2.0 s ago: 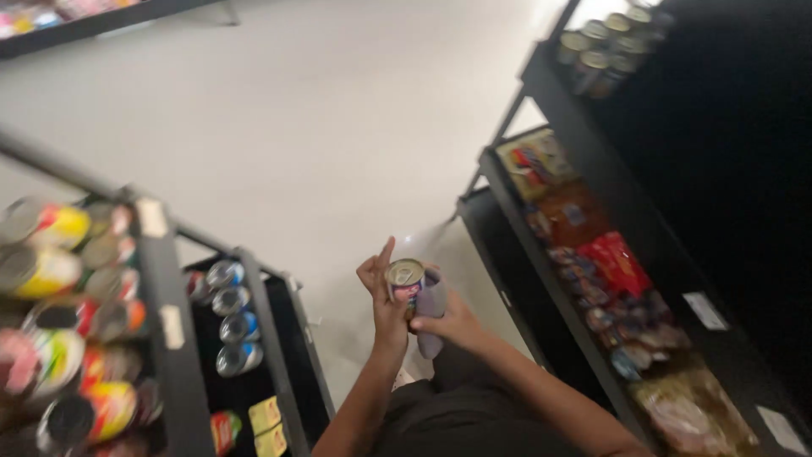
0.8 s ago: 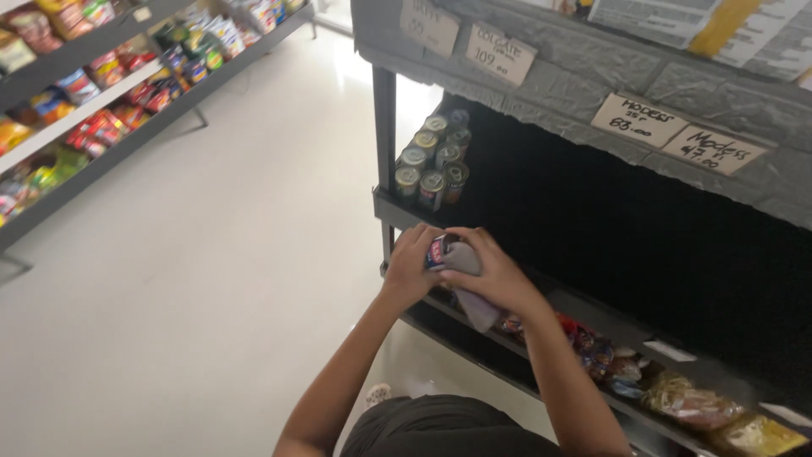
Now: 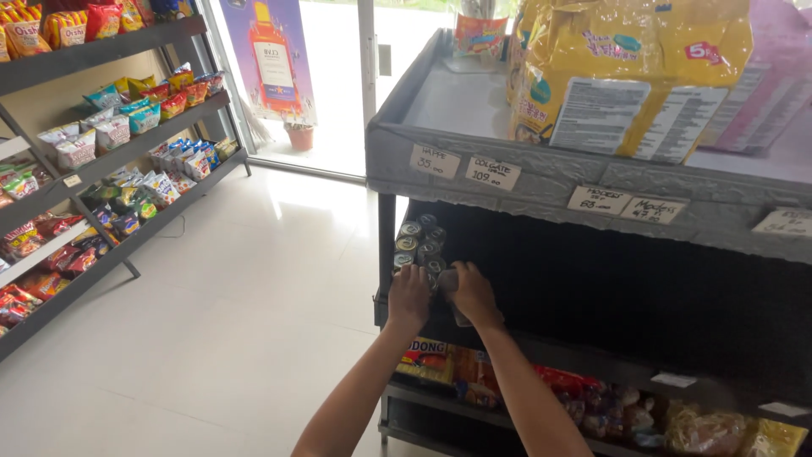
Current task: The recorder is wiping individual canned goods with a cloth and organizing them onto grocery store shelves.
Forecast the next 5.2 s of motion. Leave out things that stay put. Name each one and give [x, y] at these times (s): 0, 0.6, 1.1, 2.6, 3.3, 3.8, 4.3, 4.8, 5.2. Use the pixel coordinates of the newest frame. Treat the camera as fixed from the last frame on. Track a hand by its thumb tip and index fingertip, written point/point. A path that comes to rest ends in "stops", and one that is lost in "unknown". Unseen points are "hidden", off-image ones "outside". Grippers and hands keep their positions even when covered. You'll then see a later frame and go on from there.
gray-purple cloth: [462, 308] [456, 301] [523, 383] outside outside outside outside outside outside
small can with pink and dark blue label: [447, 281] [451, 280] [478, 232] stops
left hand: [422, 293]/[422, 279] [425, 292]/[426, 275] [496, 385]/[498, 374] outside outside outside outside outside outside
right hand: [446, 291]/[454, 263] [449, 290]/[463, 268] [510, 379]/[520, 368] unknown

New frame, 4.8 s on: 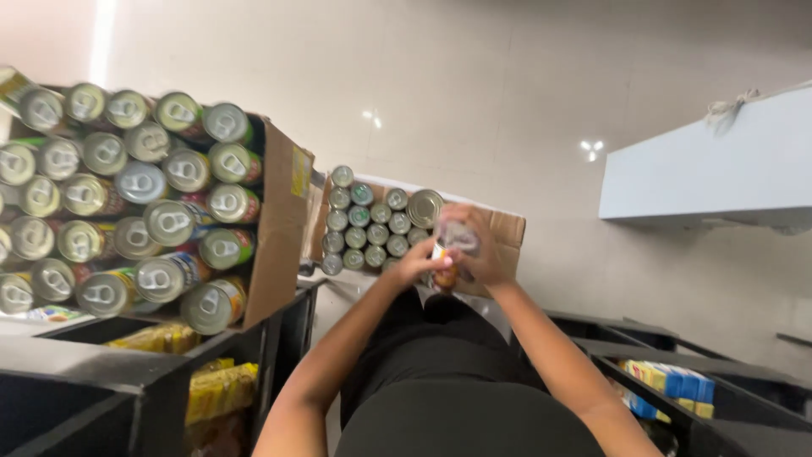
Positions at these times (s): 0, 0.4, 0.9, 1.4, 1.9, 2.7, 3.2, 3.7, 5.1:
gray-purple cloth: [458, 241] [447, 280] [396, 315] [300, 444] outside outside outside outside outside
small can with yellow-orange label: [443, 267] [424, 318] [398, 353] [288, 456] outside outside outside outside outside
left hand: [448, 257]/[447, 232] [427, 274]/[444, 278] [396, 297]/[408, 283] [288, 393]/[316, 367] outside outside outside outside outside
right hand: [447, 242]/[450, 217] [431, 258]/[432, 265] [378, 310]/[376, 308] outside/[287, 440] outside outside outside outside outside

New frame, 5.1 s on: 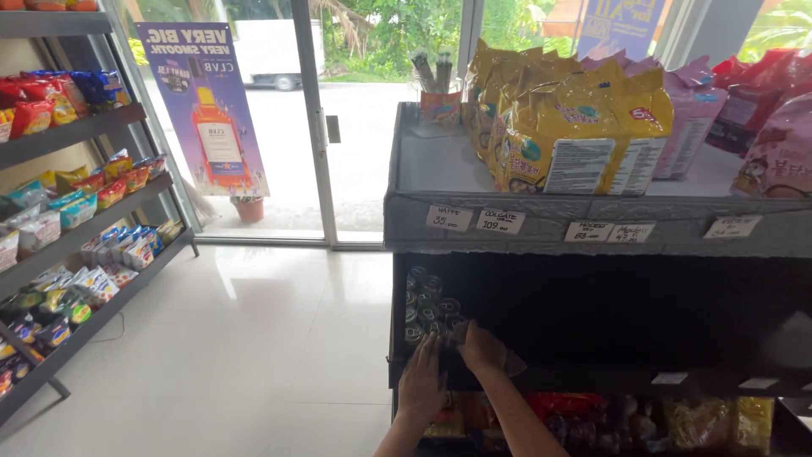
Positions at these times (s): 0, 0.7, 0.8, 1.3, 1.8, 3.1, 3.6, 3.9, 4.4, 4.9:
gray-purple cloth: [505, 361] outside outside outside outside outside outside outside outside outside
small can with yellow-orange label: [459, 333] [413, 325] stops
left hand: [445, 373]/[437, 337] outside/[597, 449] outside outside outside outside outside outside outside outside
right hand: [457, 346]/[475, 323] [624, 438]/[632, 433] outside outside outside outside outside outside outside outside

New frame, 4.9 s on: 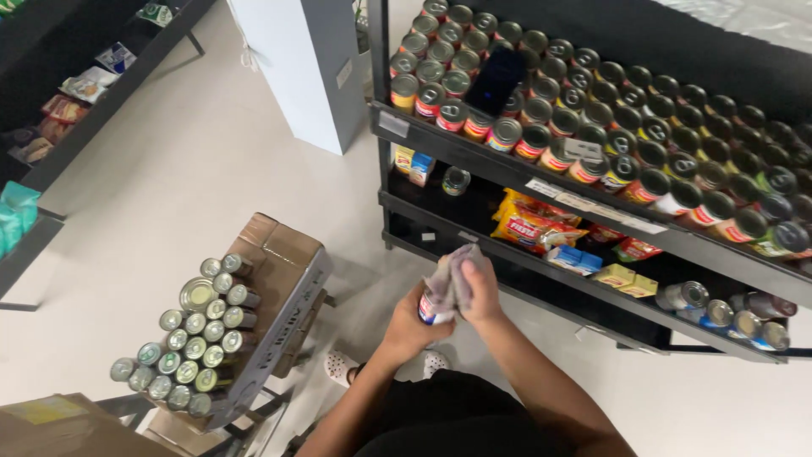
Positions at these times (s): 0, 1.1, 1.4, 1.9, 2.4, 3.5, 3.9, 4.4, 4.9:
gray-purple cloth: [453, 277] [453, 278] [439, 254] [408, 335] [287, 407] outside outside outside outside
small tuna can with blue and white label: [431, 306] [427, 252] [408, 257] [372, 287] hidden outside outside outside outside
left hand: [449, 324]/[443, 291] [422, 246]/[444, 241] [402, 242]/[418, 240] [346, 267]/[383, 274] [280, 386]/[285, 356] outside outside outside outside
right hand: [463, 272]/[445, 272] [438, 290]/[449, 256] [420, 264]/[439, 249] [403, 349]/[400, 316] [292, 427]/[264, 394] outside outside outside outside

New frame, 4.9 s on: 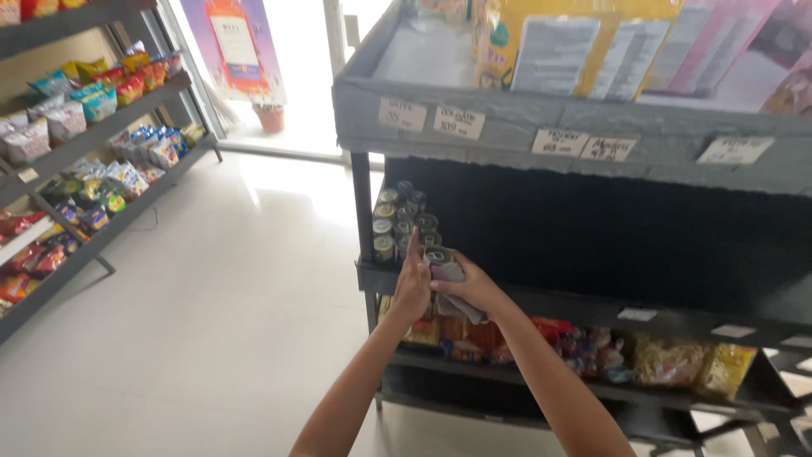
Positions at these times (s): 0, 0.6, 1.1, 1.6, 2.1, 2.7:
gray-purple cloth: [454, 289] [445, 255] [439, 251] [454, 258] [618, 382] outside
small tuna can with blue and white label: [438, 264] [435, 245] [429, 236] hidden hidden hidden
left hand: [421, 262]/[411, 229] [418, 249]/[423, 227] [420, 241]/[423, 225] [429, 263]/[429, 241] [592, 371]/[591, 363] outside
right hand: [431, 282]/[439, 254] [432, 266]/[441, 237] [429, 261]/[446, 236] [444, 265]/[457, 241] [616, 370]/[632, 361] outside

